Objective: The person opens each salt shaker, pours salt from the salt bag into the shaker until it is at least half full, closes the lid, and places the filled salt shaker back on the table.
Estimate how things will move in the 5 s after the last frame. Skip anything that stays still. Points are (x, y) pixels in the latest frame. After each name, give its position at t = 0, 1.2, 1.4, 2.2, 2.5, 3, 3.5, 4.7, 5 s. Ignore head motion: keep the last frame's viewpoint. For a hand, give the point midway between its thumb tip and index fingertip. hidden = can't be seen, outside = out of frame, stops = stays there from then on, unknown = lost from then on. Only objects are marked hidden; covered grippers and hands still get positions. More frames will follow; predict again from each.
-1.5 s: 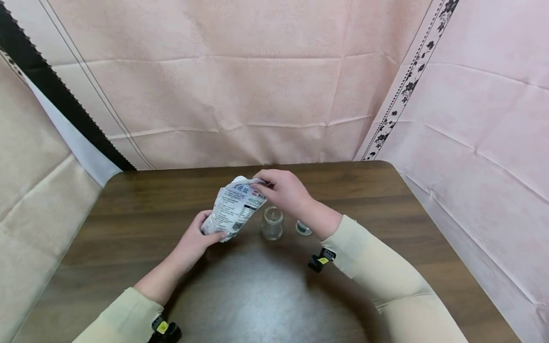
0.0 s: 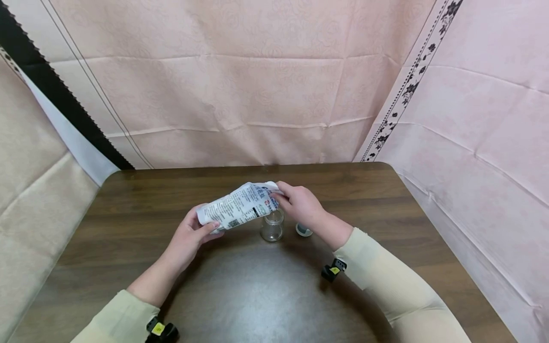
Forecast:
left hand: (215, 215) (216, 208) (217, 208) (218, 206) stops

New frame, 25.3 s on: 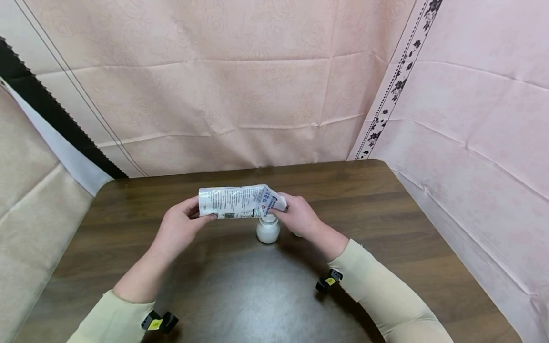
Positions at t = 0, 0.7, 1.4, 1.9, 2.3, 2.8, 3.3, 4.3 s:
right hand: (267, 207) (270, 205) (271, 204) (270, 205) (270, 204) (268, 200) (270, 203) (264, 194)

